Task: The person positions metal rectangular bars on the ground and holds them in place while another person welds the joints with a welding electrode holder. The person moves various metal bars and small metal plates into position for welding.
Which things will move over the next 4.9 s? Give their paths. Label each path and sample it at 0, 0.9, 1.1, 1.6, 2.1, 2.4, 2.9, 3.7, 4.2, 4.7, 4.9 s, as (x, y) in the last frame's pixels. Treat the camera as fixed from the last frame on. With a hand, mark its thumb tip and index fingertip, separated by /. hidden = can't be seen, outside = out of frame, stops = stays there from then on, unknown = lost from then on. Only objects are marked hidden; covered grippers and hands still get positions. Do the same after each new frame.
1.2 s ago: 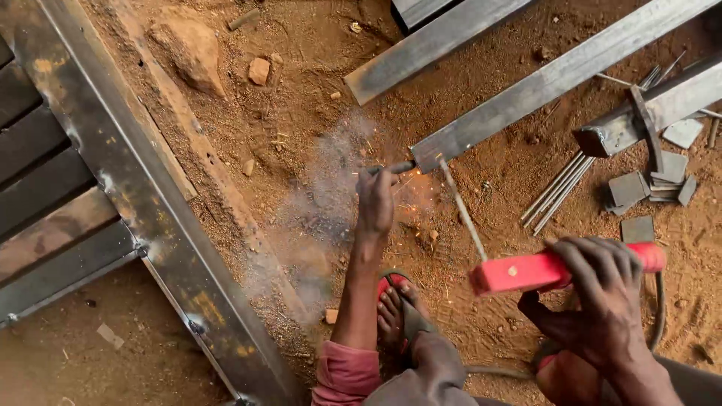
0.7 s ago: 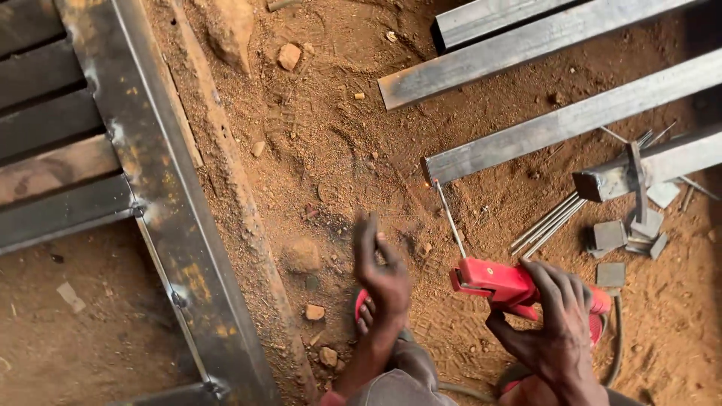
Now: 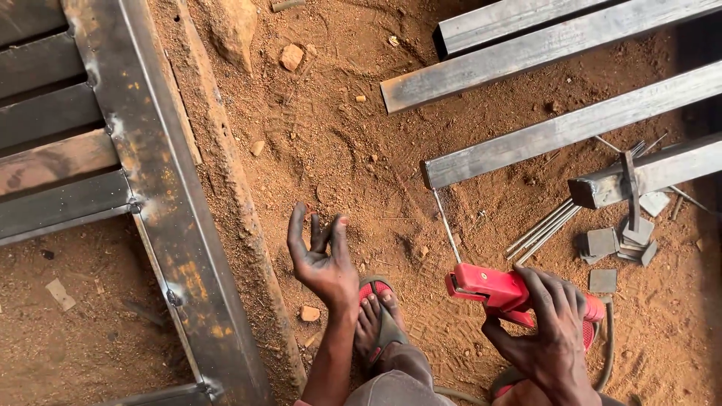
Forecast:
red electrode holder with welding rod: (514, 292) (518, 289) (552, 282) (657, 295) (570, 270) (524, 250) (511, 254) (509, 255) (522, 266) (508, 258) (509, 259)
long square steel tube: (584, 123) (584, 123) (584, 123) (592, 104) (602, 103) (590, 113) (586, 132) stops
short dark metal pin: (316, 230) (320, 223) (348, 215) hidden hidden hidden hidden hidden hidden hidden hidden
left hand: (340, 223)/(301, 208) (331, 221)/(309, 208) (377, 205)/(358, 194) (496, 158)/(487, 116) (501, 141)/(528, 101) (521, 181)/(536, 135) (477, 315)/(482, 301) (491, 334)/(482, 329) (496, 340)/(492, 320) stops
right hand: (489, 322)/(520, 267) (494, 309)/(524, 263) (514, 300)/(574, 264) (573, 298)/(672, 281) (515, 298)/(574, 242) (484, 289)/(538, 235) (472, 287)/(523, 240) (470, 290)/(505, 247) (477, 293)/(513, 249) (467, 296)/(504, 244) (468, 294)/(506, 244)

